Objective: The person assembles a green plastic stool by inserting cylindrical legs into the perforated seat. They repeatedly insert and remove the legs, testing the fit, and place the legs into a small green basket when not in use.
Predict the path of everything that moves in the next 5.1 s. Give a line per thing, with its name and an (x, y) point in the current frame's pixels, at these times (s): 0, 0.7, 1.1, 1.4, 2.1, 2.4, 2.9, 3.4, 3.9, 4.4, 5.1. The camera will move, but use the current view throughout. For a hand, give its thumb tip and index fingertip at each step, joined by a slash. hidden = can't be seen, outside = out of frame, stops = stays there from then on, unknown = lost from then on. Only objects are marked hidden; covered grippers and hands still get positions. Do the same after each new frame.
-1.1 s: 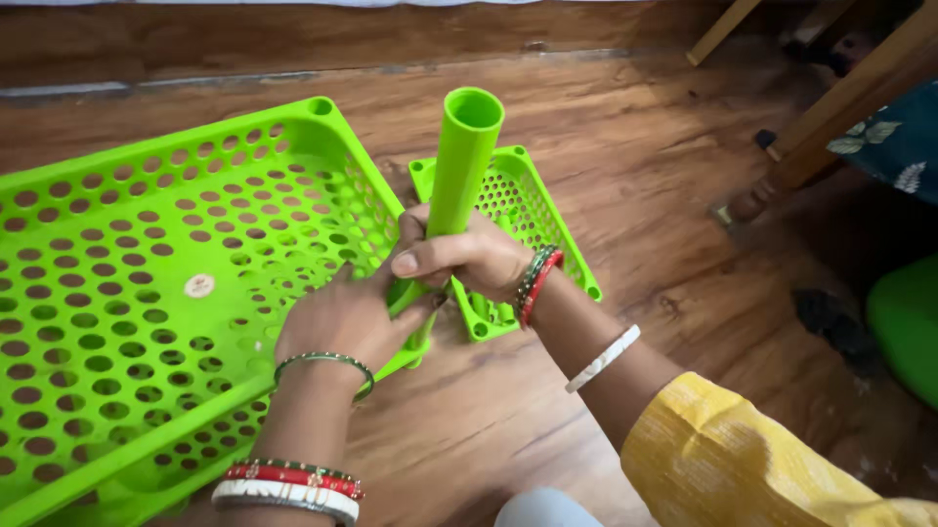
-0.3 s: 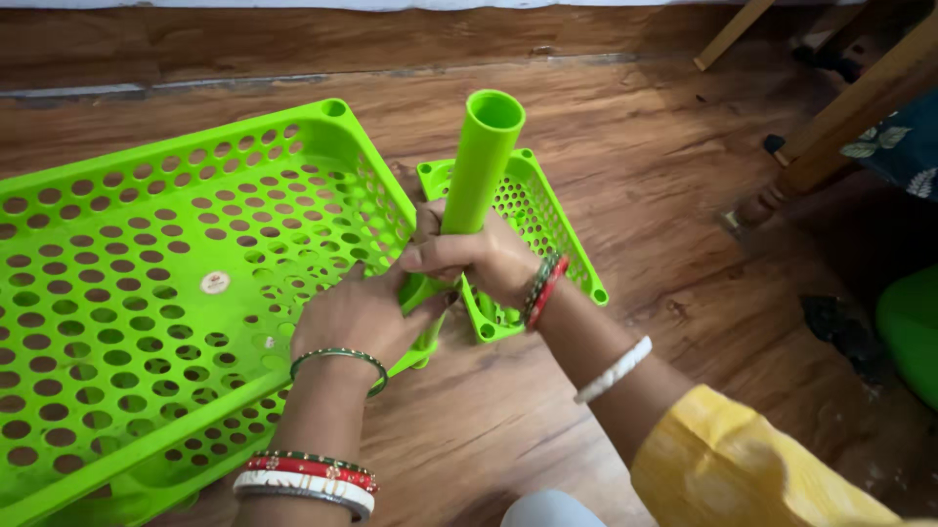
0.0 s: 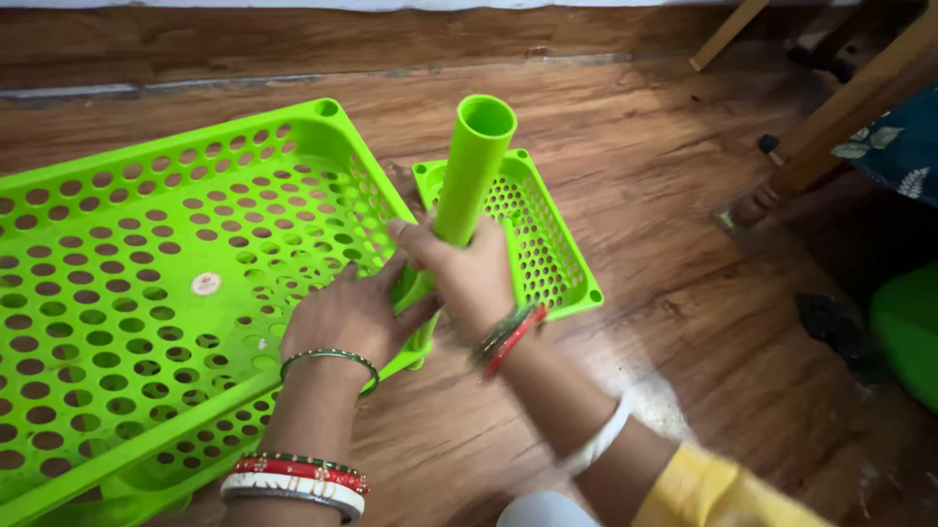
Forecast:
green plastic tube leg: (457, 214) (460, 212) (455, 213) (455, 207) (452, 212) (450, 212) (453, 210) (460, 211) (442, 204) (445, 172) (394, 212)
left hand: (440, 302)/(404, 245) (442, 301)/(405, 250) (440, 304)/(404, 248) (443, 299)/(402, 248) (443, 297)/(400, 253) (436, 299)/(398, 252) (441, 296)/(401, 244) (441, 297)/(401, 242) (435, 292)/(401, 243) (438, 297)/(400, 236) (356, 281)/(347, 210)
right hand: (397, 229)/(419, 247) (397, 248)/(429, 260) (389, 227)/(413, 247) (397, 249)/(426, 259) (389, 255)/(417, 248) (386, 244)/(422, 219) (390, 245)/(420, 212) (437, 281)/(429, 242) (419, 283)/(454, 248) (438, 269)/(430, 229) (430, 277)/(413, 240)

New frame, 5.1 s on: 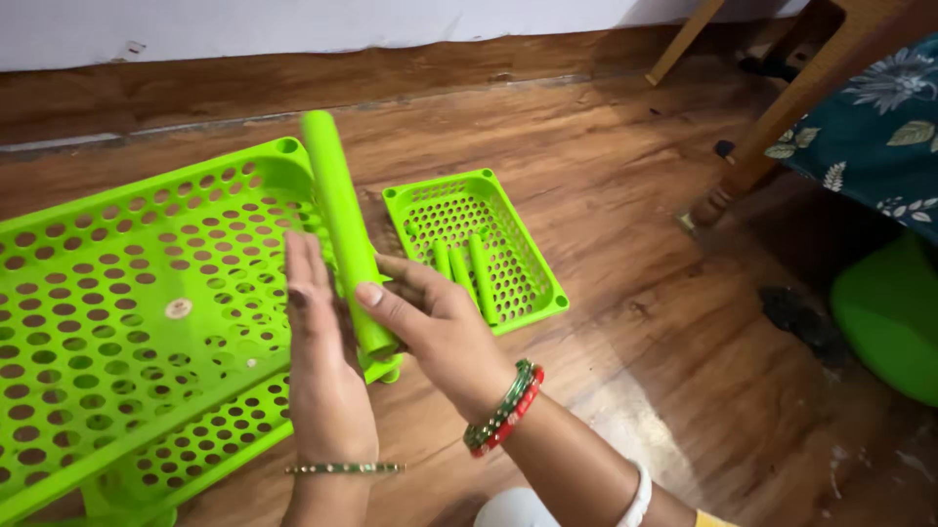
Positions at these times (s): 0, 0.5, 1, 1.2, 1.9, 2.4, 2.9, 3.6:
green plastic tube leg: (347, 234) (365, 260) (437, 255) (460, 251) (486, 270) (485, 283) (476, 279) (476, 279)
left hand: (290, 293)/(294, 234) (331, 308)/(325, 246) (435, 277)/(413, 238) (461, 261)/(430, 234) (459, 240)/(436, 244) (457, 256)/(434, 268) (470, 269)/(444, 268) (448, 299)/(420, 259)
right hand: (369, 288)/(360, 258) (403, 316)/(389, 285) (483, 294)/(462, 274) (500, 280)/(484, 266) (500, 279)/(502, 273) (502, 317)/(506, 293) (483, 311)/(483, 295) (424, 312)/(424, 296)

